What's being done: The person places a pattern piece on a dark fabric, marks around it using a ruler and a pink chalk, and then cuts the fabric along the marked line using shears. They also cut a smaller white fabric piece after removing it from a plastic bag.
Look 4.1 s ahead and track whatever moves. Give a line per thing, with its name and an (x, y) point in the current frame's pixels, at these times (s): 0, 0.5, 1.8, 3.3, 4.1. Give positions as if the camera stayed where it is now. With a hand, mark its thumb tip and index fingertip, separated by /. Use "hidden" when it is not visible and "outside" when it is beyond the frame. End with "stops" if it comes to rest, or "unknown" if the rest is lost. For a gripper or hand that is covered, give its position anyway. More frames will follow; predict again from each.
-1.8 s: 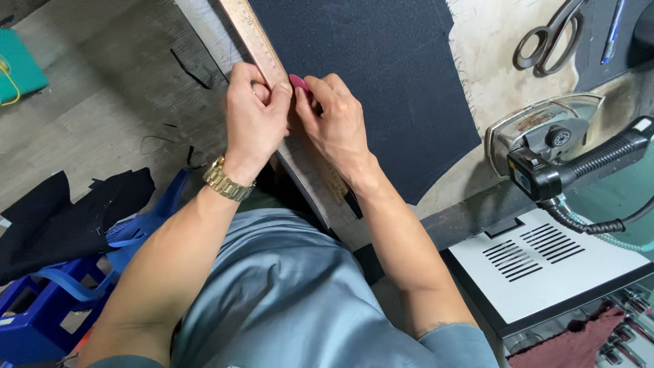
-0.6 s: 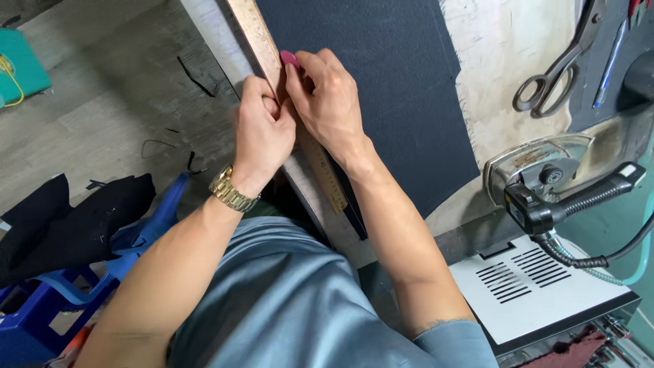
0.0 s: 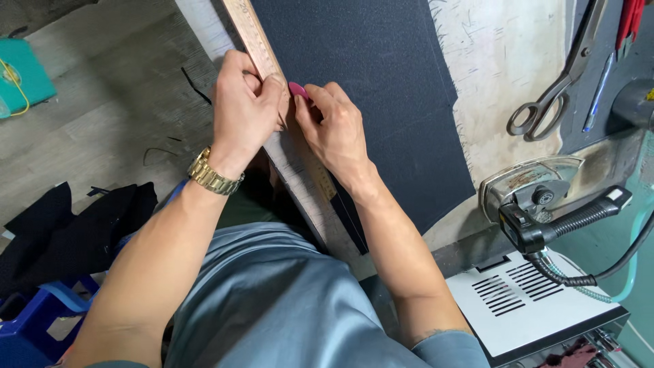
wooden ruler: (270, 76) (265, 60) outside outside outside
pink tailor's chalk: (297, 90) (297, 89) (343, 120) (274, 39) hidden
left hand: (274, 76)/(259, 78) (267, 54)/(250, 55) outside outside outside
right hand: (298, 99)/(301, 95) (299, 98)/(300, 95) (342, 123)/(343, 125) (276, 55)/(270, 50) (253, 82)/(247, 76)

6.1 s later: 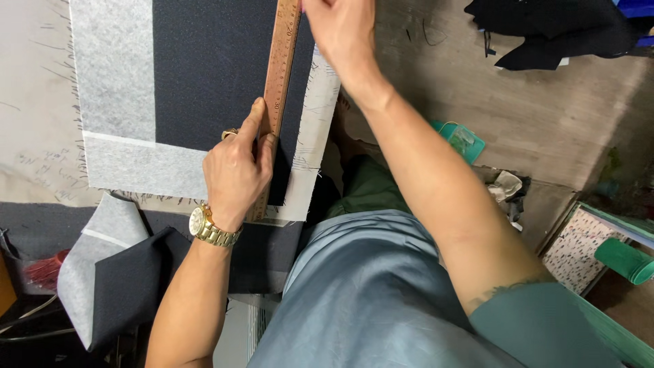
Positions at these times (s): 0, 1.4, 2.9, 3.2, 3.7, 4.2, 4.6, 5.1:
wooden ruler: (277, 82) (266, 155) (266, 164) (267, 163) (243, 165) (249, 140) (247, 81) outside
pink tailor's chalk: hidden (303, 72) (289, 130) (278, 202) (327, 133) (409, 79) (494, 25) outside
left hand: (267, 138)/(261, 102) (258, 215)/(248, 183) (260, 215)/(250, 184) (260, 213)/(254, 185) (227, 218)/(226, 206) (232, 200)/(227, 197) (254, 146)/(252, 143) outside

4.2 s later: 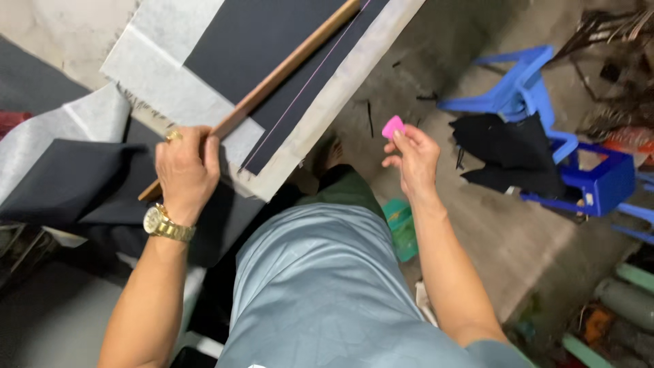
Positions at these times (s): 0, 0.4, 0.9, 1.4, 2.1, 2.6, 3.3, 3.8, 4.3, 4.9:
wooden ruler: (255, 96) (271, 56) outside outside outside outside stops
pink tailor's chalk: (393, 128) (464, 123) (473, 51) outside outside outside stops
left hand: (215, 136)/(212, 131) (257, 103)/(256, 100) (323, 5)/outside outside outside/(251, 7) outside outside outside outside outside
right hand: (396, 131)/(398, 127) (473, 125)/(474, 126) (493, 38)/(494, 41) outside outside outside outside outside outside outside

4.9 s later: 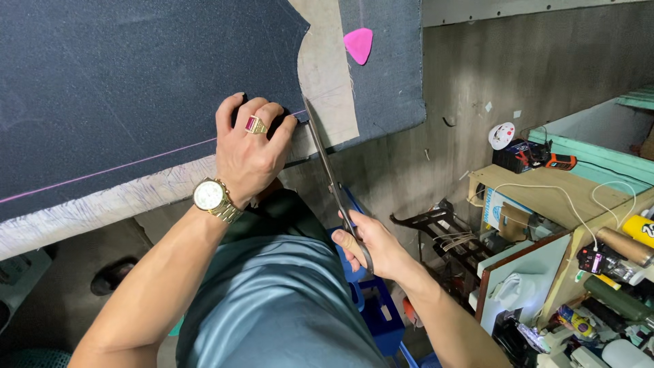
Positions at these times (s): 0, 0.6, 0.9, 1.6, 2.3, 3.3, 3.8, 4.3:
large metal shears: (337, 189) (332, 191) (325, 184) (318, 184) (307, 181) (327, 170) (395, 106) (104, 143)
left hand: (286, 123)/(293, 120) (285, 120)/(292, 117) (282, 119)/(291, 114) (278, 115)/(287, 110) (278, 111)/(283, 108) (282, 120)/(284, 113) (291, 189)/(299, 175) (98, 133)/(114, 125)
right hand: (335, 233)/(337, 219) (328, 235)/(329, 225) (322, 228)/(323, 219) (309, 226)/(311, 217) (290, 222)/(297, 215) (292, 207)/(290, 200) (353, 152)/(378, 133) (158, 168)/(132, 139)

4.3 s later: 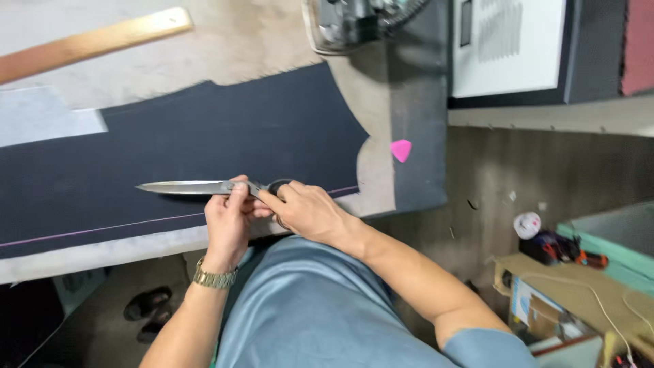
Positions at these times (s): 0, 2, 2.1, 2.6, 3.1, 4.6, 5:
large metal shears: (233, 188) hidden hidden hidden hidden outside outside
dark fabric panel: (153, 158) (5, 211) (14, 173) (34, 155) (54, 155) stops
left hand: (241, 183)/(246, 178) outside outside outside outside outside outside
right hand: (272, 208)/(263, 189) (222, 139)/(228, 143) (194, 119)/(198, 121) (166, 83)/(177, 87) (77, 167)/(72, 149) outside outside

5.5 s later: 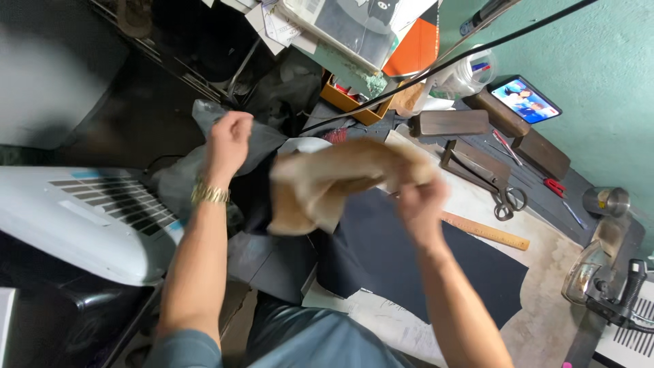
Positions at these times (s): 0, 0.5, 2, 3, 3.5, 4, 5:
tan cloth: (342, 179) (397, 143) stops
translucent plastic bag: (237, 138) (254, 133) (565, 306) (516, 220) (460, 200) (620, 301) outside
small white fabric piece: hidden hidden hidden hidden hidden (591, 327) outside
left hand: (253, 124)/(257, 122) (250, 111)/(262, 105) outside (481, 203)/(490, 162) (418, 188)/(444, 190) (628, 312)/(608, 313) outside
right hand: (392, 181)/(395, 163) (406, 170)/(436, 149) (564, 334)/(601, 307) (534, 261)/(576, 230) (549, 260)/(551, 252) outside/(625, 272) outside

